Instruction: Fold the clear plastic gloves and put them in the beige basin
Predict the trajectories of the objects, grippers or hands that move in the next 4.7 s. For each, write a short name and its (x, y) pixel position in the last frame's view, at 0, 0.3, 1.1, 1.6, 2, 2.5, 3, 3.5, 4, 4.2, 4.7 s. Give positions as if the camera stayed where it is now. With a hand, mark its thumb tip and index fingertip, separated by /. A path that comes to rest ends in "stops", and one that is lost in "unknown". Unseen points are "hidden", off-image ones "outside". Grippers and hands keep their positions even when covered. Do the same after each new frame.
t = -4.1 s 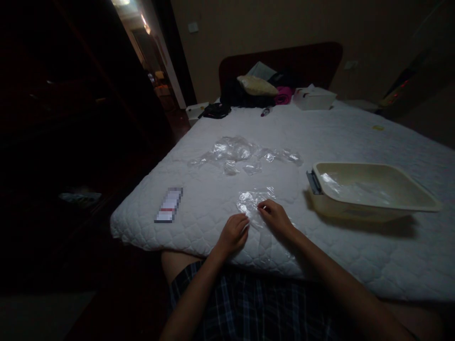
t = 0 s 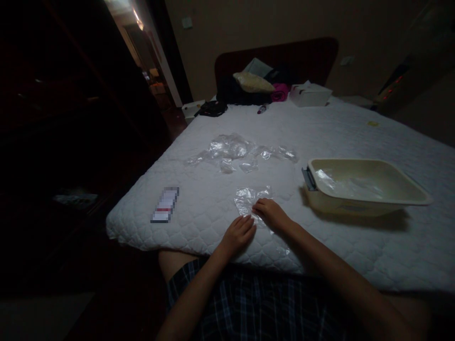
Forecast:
clear plastic glove: (254, 207) (255, 206) (262, 209) (260, 206) (258, 203) (259, 203) (259, 202) (264, 204) stops
left hand: (251, 233)/(257, 228) (251, 232)/(257, 228) (250, 230)/(256, 224) (256, 230)/(263, 223) (258, 231)/(265, 226) (260, 234)/(264, 222) (264, 234)/(265, 222) (261, 233)/(267, 221) stops
right hand: (253, 211)/(254, 212) (259, 207)/(255, 207) (288, 251)/(280, 246) (284, 232)/(278, 228) (270, 211)/(264, 208) (267, 210)/(265, 209) (270, 208)/(266, 205) (294, 203)/(292, 201) (312, 227)/(306, 220) (308, 227)/(301, 221) (305, 224)/(297, 220)

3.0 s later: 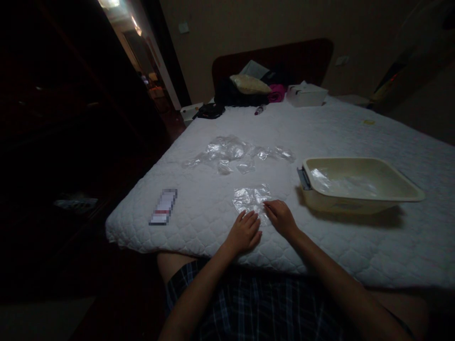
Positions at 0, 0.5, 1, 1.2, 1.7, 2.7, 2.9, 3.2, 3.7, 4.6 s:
clear plastic glove: (255, 203) (261, 205) (264, 206) (264, 206) (264, 206) (260, 204) (260, 204) (260, 203) (258, 201) (265, 204)
left hand: (261, 234)/(262, 222) (258, 233)/(263, 221) (257, 234)/(264, 221) (257, 234)/(264, 221) (257, 234)/(264, 221) (285, 239)/(286, 229) (292, 235)/(295, 229) (286, 221)/(288, 219) (267, 207)/(268, 207) (271, 212)/(272, 209)
right hand: (267, 208)/(263, 205) (290, 203)/(287, 201) (308, 226)/(302, 219) (304, 226)/(297, 221) (301, 223)/(293, 219) (300, 226)/(294, 224) (299, 225)/(295, 223) (298, 221)/(295, 212) (283, 223)/(276, 215) (286, 218)/(284, 208)

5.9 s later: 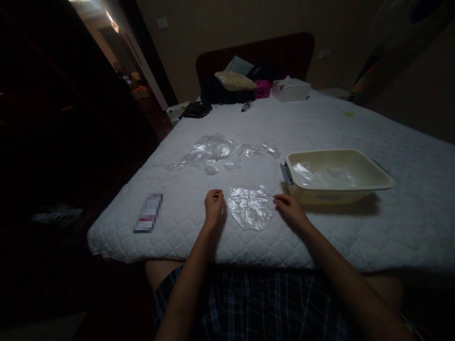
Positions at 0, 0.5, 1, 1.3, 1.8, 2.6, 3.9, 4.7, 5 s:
clear plastic glove: (250, 207) (251, 206) (252, 211) (251, 210) (248, 207) (248, 209) (247, 214) (247, 214) (247, 218)
left hand: (225, 194)/(225, 193) (231, 198)/(231, 195) (231, 200)/(231, 198) (230, 198)/(231, 197) (231, 200)/(228, 193) (226, 203)/(225, 209) (229, 209)/(228, 206) (225, 213)/(229, 212) (224, 219)/(231, 219)
right hand: (276, 201)/(273, 199) (267, 199)/(267, 196) (267, 199)/(267, 198) (268, 199)/(267, 198) (265, 202)/(268, 202) (267, 203)/(271, 213) (265, 208)/(263, 206) (271, 214)/(264, 214) (272, 219)/(264, 218)

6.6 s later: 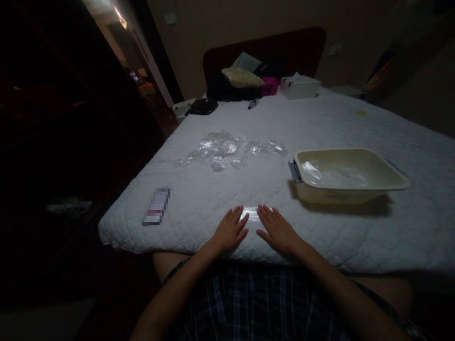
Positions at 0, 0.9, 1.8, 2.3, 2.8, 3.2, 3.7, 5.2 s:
left hand: (247, 232)/(249, 215) (239, 236)/(239, 217) (233, 239)/(237, 224) (224, 227)/(227, 220) (247, 206)/(248, 207) (244, 208)/(247, 207) (236, 205)/(238, 207) (241, 215)/(243, 213)
right hand: (258, 232)/(255, 212) (263, 230)/(261, 211) (263, 224)/(256, 206) (263, 226)/(257, 208) unknown

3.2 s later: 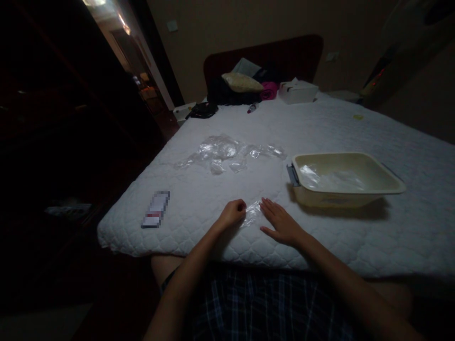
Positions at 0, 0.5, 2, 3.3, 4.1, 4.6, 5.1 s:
clear plastic glove: (252, 213) (244, 216) (247, 216) (245, 205) stops
left hand: (243, 211)/(246, 210) (236, 208)/(237, 210) (240, 218)/(242, 215) (239, 206)/(237, 212) (240, 207)/(237, 211) (239, 206)/(236, 211) (236, 211)/(242, 205)
right hand: (263, 228)/(260, 206) (256, 222)/(249, 218) (256, 220)/(252, 216) (252, 210)/(253, 209) (252, 211)/(247, 202) (250, 212)/(245, 207) (251, 212)/(245, 206)

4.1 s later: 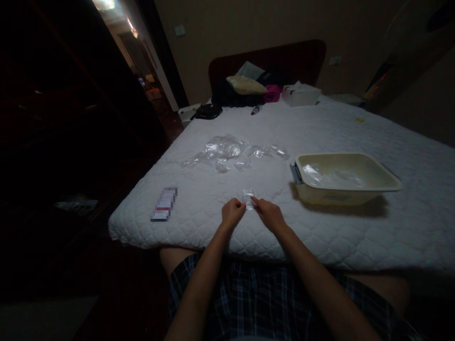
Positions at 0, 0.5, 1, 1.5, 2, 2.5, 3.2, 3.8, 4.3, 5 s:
clear plastic glove: (249, 200) (249, 198) (249, 198) (250, 200) (254, 207) (255, 206) (254, 206) (267, 200) (353, 168) (335, 175)
left hand: (245, 203)/(241, 207) (244, 202)/(241, 208) (241, 207)/(246, 201) (243, 207)/(247, 202) (248, 202)/(248, 204) (252, 203)/(251, 204) (250, 201)/(251, 203) (245, 197)/(249, 198) stops
right hand: (256, 207)/(252, 199) (255, 208)/(249, 204) (255, 208)/(249, 203) (262, 208)/(251, 199) (266, 200)/(265, 198) (260, 203)/(259, 203) (259, 204)/(259, 199) (272, 195)/(272, 194) (356, 161)/(359, 162) (349, 173)/(344, 171)

